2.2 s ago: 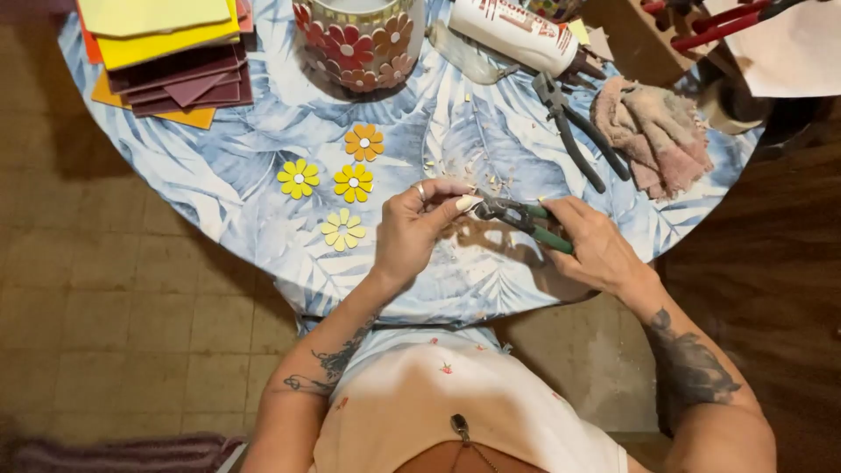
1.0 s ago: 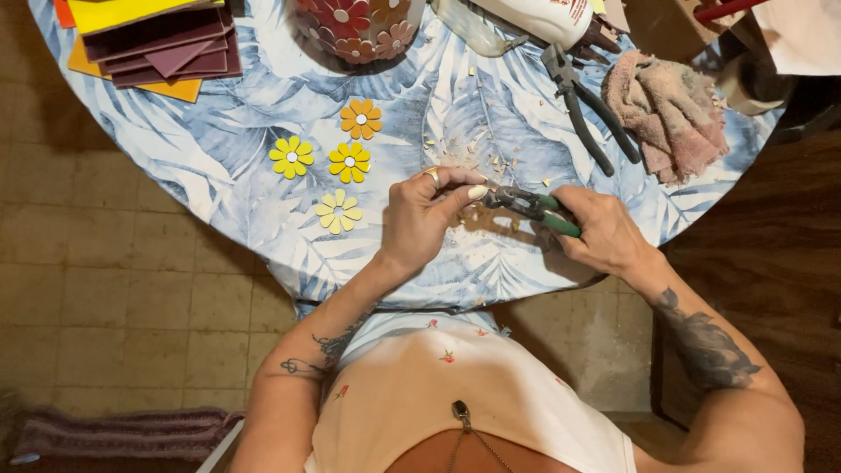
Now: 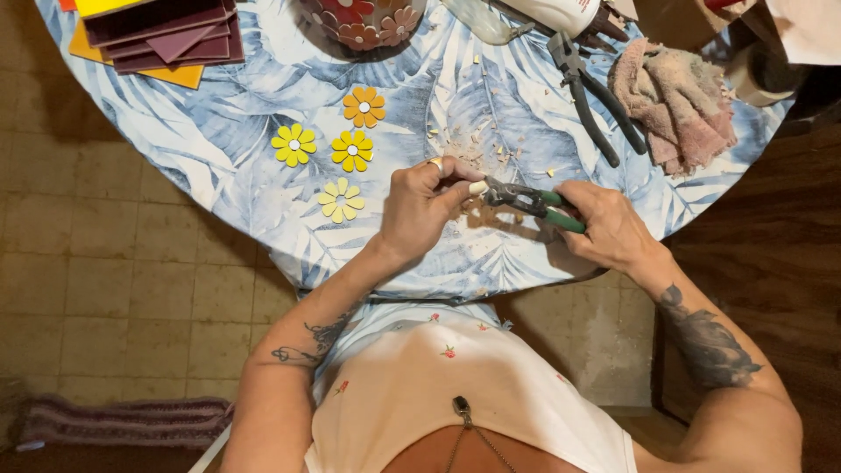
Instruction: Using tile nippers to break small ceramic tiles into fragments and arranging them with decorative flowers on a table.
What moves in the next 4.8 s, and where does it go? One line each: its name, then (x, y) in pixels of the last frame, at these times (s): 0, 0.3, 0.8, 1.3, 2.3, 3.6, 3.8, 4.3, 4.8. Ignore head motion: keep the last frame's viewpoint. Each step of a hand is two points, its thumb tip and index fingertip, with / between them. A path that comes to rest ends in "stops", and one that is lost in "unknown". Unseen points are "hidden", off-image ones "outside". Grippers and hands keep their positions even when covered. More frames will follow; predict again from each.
small ceramic tile piece: (486, 184) (485, 183) (478, 185) (477, 189) (473, 188) stops
left hand: (472, 185)/(480, 177) (475, 185)/(483, 177) (470, 179)/(476, 174) (467, 181)/(473, 200) (463, 179)/(471, 201) (457, 181)/(471, 205) (462, 183)/(470, 204) (459, 185)/(473, 202) (455, 184)/(476, 196)
right hand: (555, 220)/(556, 207) (554, 221)/(548, 190) (551, 223)/(543, 192) (550, 229)/(543, 191) (547, 225)/(534, 194) (543, 227)/(536, 207) (549, 227)/(536, 194) stops

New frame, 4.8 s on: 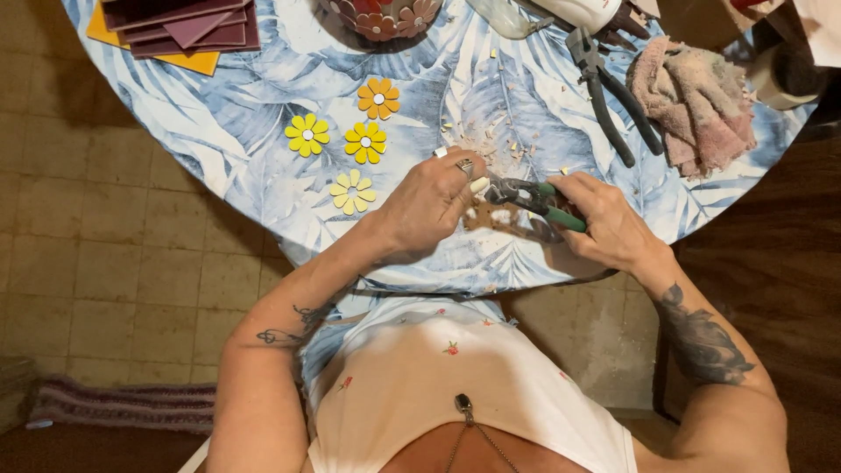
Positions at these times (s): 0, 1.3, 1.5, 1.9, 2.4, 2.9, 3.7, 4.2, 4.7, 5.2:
left hand: (470, 177)/(490, 191) (491, 180)/(471, 197) (474, 183)/(477, 199) (473, 182)/(475, 199) (481, 180)/(478, 200) (481, 184)/(479, 203) (475, 182)/(478, 203) (477, 176)/(480, 208) (489, 182)/(465, 205) (482, 179)/(477, 199)
right hand: (555, 220)/(545, 187) (559, 224)/(547, 191) (558, 224)/(546, 189) (558, 225)/(544, 194) (557, 222)/(546, 192) (550, 222)/(553, 216) (556, 227)/(544, 192) (551, 223)/(546, 210) (558, 228)/(544, 196) (558, 223)/(545, 192)

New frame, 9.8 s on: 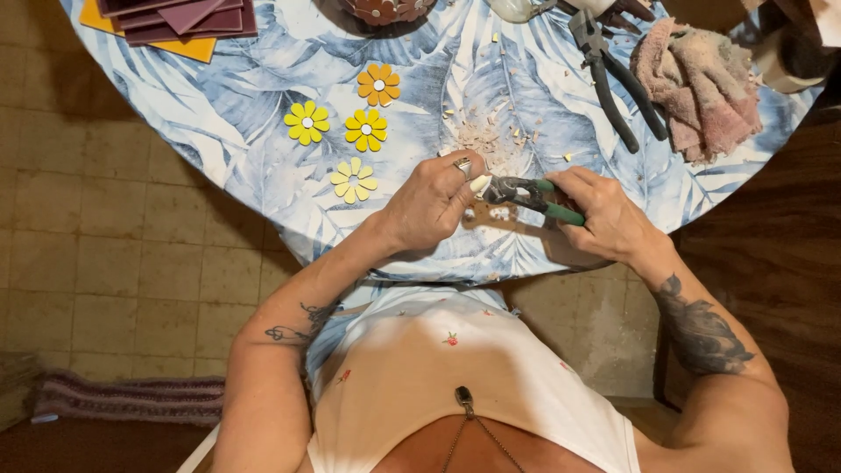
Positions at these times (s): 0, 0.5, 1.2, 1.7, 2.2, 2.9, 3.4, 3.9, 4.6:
left hand: (475, 175)/(481, 193) (475, 176)/(481, 193) (476, 177)/(477, 197) (475, 179)/(476, 197) (478, 179)/(476, 198) (484, 180)/(484, 198) (491, 172)/(491, 196) (491, 175)/(495, 196) (492, 182)/(487, 197)

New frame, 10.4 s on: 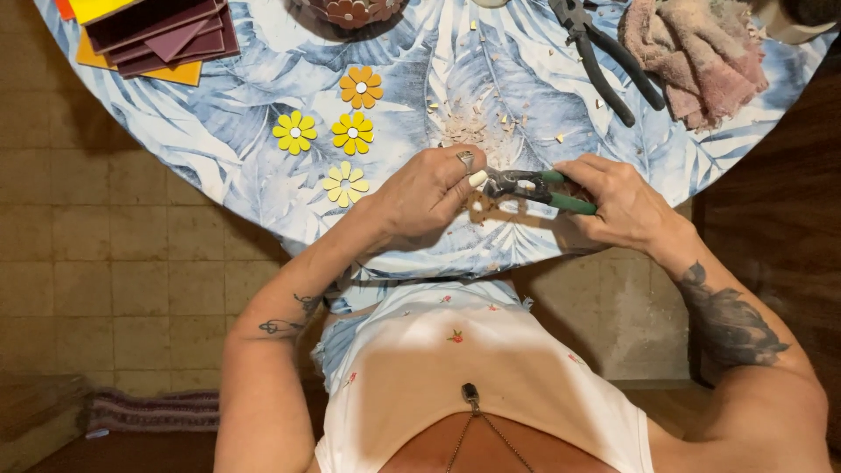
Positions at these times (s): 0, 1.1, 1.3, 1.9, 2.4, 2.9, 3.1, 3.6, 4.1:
green-handled tile nippers: (534, 187) (536, 185) (535, 184) (535, 185) (533, 188) (534, 189) (533, 186) (534, 187) (542, 168)
right hand: (576, 204)/(556, 176) (578, 204)/(558, 173) (577, 205)/(558, 173) (575, 204)/(558, 173) (573, 203)/(556, 174) (570, 203)/(555, 181) (566, 207)/(550, 177) (571, 206)/(552, 179) (573, 199)/(563, 159)

